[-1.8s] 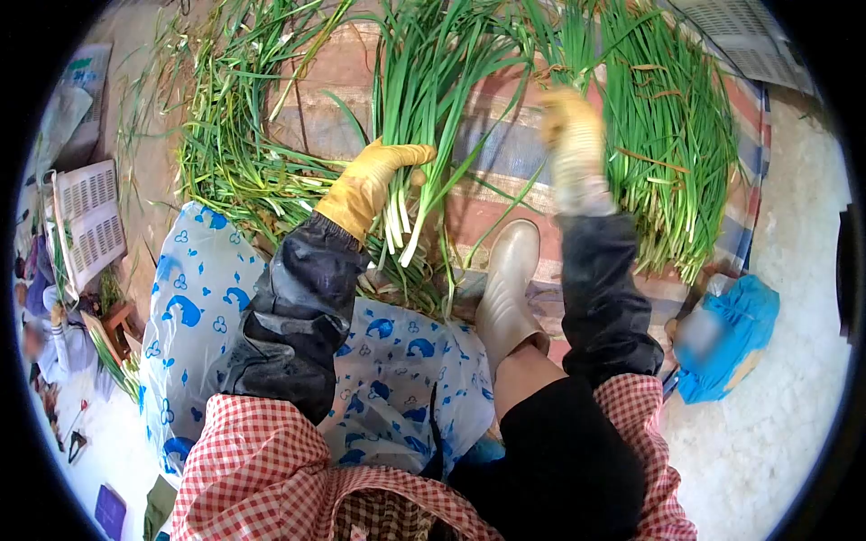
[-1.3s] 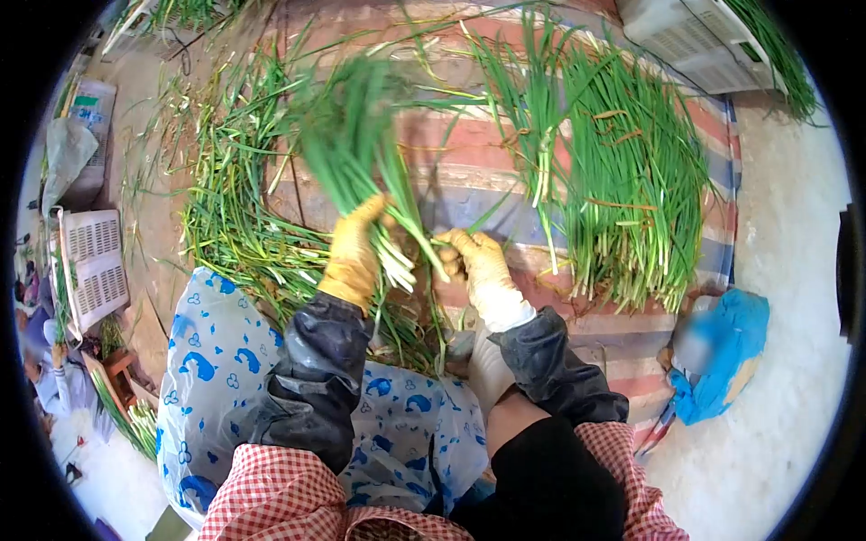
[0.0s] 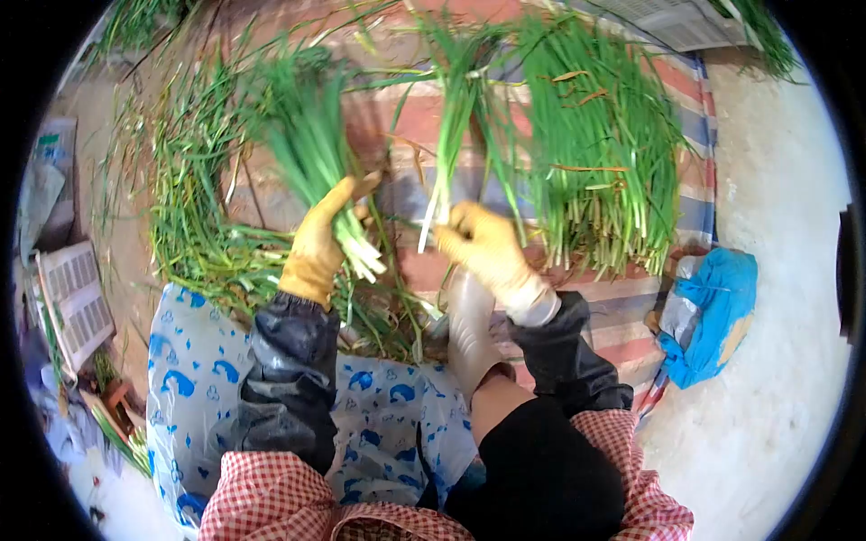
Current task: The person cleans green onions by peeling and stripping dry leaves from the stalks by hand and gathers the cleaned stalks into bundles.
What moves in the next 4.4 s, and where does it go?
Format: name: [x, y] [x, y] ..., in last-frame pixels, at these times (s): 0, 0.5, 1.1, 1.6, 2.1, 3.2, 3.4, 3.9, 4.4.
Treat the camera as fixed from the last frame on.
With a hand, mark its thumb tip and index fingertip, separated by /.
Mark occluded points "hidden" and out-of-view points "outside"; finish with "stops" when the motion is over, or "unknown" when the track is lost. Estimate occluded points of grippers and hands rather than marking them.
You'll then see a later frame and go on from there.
bunch of green onions: [315, 156] [363, 146] [342, 163] [338, 155] [335, 187] [340, 173] [340, 168] [289, 152] [327, 163]
few loose green onion stalks: [451, 135] [413, 154] hidden hidden hidden hidden hidden hidden hidden
left hand: [350, 182]/[368, 180] [400, 174]/[398, 172] [374, 173]/[371, 177] [356, 160]/[360, 164] [371, 217]/[381, 215] [368, 198]/[375, 199] [365, 193]/[375, 194] [301, 170]/[319, 163] [348, 188]/[369, 180]
right hand: [445, 225]/[455, 226] [420, 216]/[421, 223] [437, 213]/[432, 220] [466, 219]/[453, 244] [417, 231]/[415, 245] [408, 268]/[425, 266] [423, 238]/[422, 235] [421, 325]/[421, 326] [383, 278]/[376, 280]

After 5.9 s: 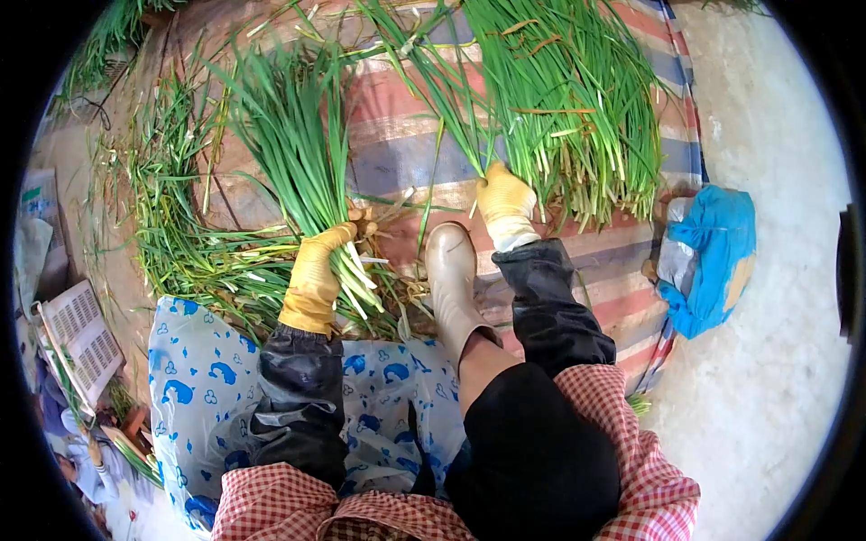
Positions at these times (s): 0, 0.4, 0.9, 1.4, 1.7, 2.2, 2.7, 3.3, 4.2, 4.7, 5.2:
bunch of green onions: [309, 176] [344, 180] [311, 184] [238, 242] [194, 269] [156, 317] [178, 307] [202, 312] [186, 308] [143, 311] [146, 313]
green onion with a yellow leaf: hidden [494, 147] [484, 163] [258, 205] [220, 180] [177, 351] [203, 345] [221, 332] [208, 342] hidden hidden
left hand: [350, 230]/[358, 214] [374, 217]/[390, 204] [338, 230]/[356, 218] [262, 276]/[275, 260] [221, 281]/[228, 262] [159, 315]/[171, 301] [194, 308]/[204, 300] [217, 309]/[230, 305] [187, 298]/[193, 302] [175, 316]/[181, 307] [188, 338]/[191, 312]
right hand: [480, 179]/[496, 175] [409, 242]/[414, 234] [468, 238]/[464, 245] [312, 256]/[316, 268] [269, 216]/[280, 225] [248, 396]/[262, 396] [221, 381]/[213, 364] [260, 350]/[253, 337] [234, 369]/[251, 376] [259, 340]/[247, 305] [206, 339]/[216, 316]

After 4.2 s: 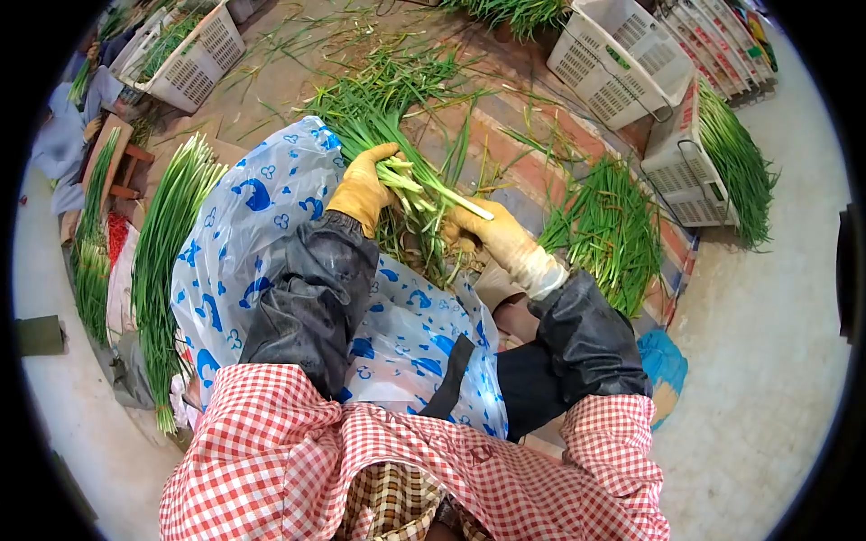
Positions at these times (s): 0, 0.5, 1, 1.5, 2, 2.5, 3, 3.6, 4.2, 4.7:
bunch of green onions: [379, 146] [381, 108] [418, 117] [376, 89] [381, 189] [420, 218] [163, 142] [356, 339] [342, 336] [302, 292]
left hand: [392, 143]/[393, 150] [413, 143]/[414, 144] [454, 166]/[459, 159] [418, 118]/[420, 113] [352, 167]/[355, 158] [341, 211]/[336, 136] [323, 61]/[311, 84] [398, 336]/[405, 301] [368, 319]/[396, 292] [305, 263]/[345, 250]
right hand: [456, 212]/[451, 226] [468, 216]/[468, 194] [461, 180]/[464, 178] [534, 190]/[518, 192] [470, 212]/[531, 99] [394, 241]/[397, 207] [603, 156]/[562, 132] [397, 293]/[409, 286] [610, 206]/[605, 201] [591, 197]/[570, 198]

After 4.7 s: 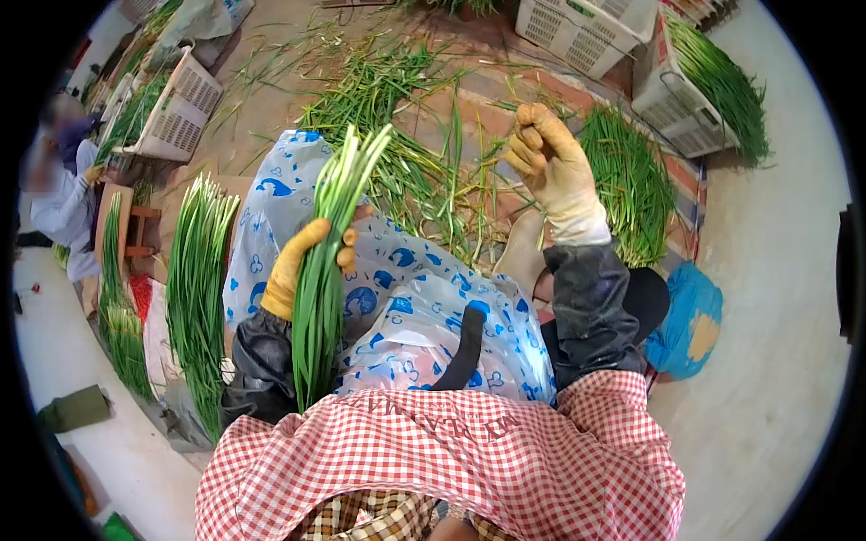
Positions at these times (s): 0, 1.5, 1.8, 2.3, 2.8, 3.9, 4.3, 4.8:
bunch of green onions: [326, 250] [283, 240] [337, 260] [357, 287] [365, 283] [381, 292] [384, 295] [372, 294]
left hand: [324, 222]/[358, 211] [280, 198]/[325, 184] [334, 237]/[380, 244] [363, 250]/[407, 241] [385, 242]/[417, 219] [398, 238]/[391, 229] [383, 233]/[376, 232] [381, 207]/[412, 220]
right hand: [543, 110]/[526, 116] [567, 128]/[551, 121] [398, 201]/[383, 197] [515, 111]/[487, 110] [475, 130]/[439, 143] [429, 174]/[416, 178] [408, 188]/[404, 186] [403, 180]/[396, 162]

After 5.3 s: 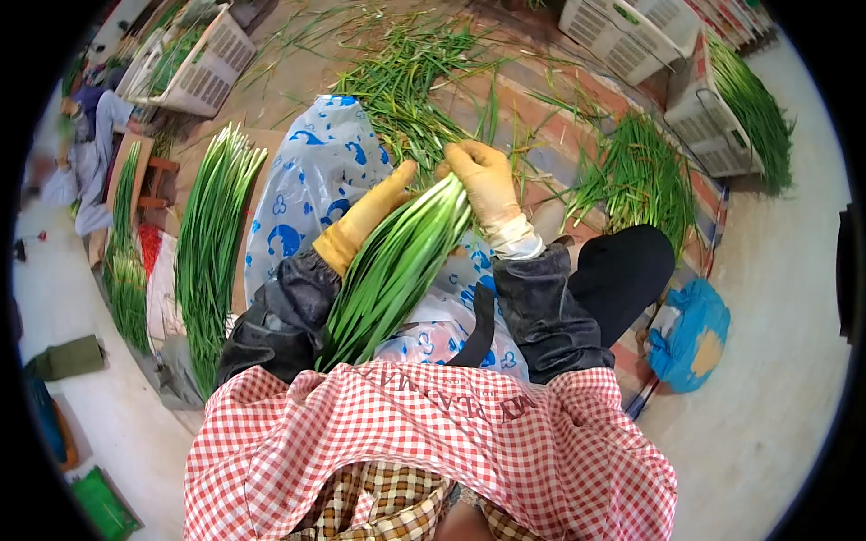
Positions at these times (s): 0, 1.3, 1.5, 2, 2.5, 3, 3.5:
bunch of green onions: [402, 260] [401, 251] [400, 266] [364, 243] hidden [104, 229] [185, 211]
left hand: [426, 192]/[457, 217] [423, 173]/[460, 193] [433, 184]/[463, 211] [341, 178]/[399, 200] [182, 212]/[184, 188] [125, 184]/[86, 165] [196, 200]/[186, 190]
right hand: [449, 147]/[442, 166] [456, 158]/[457, 136] [445, 161]/[441, 141] [434, 79]/[440, 93] unknown

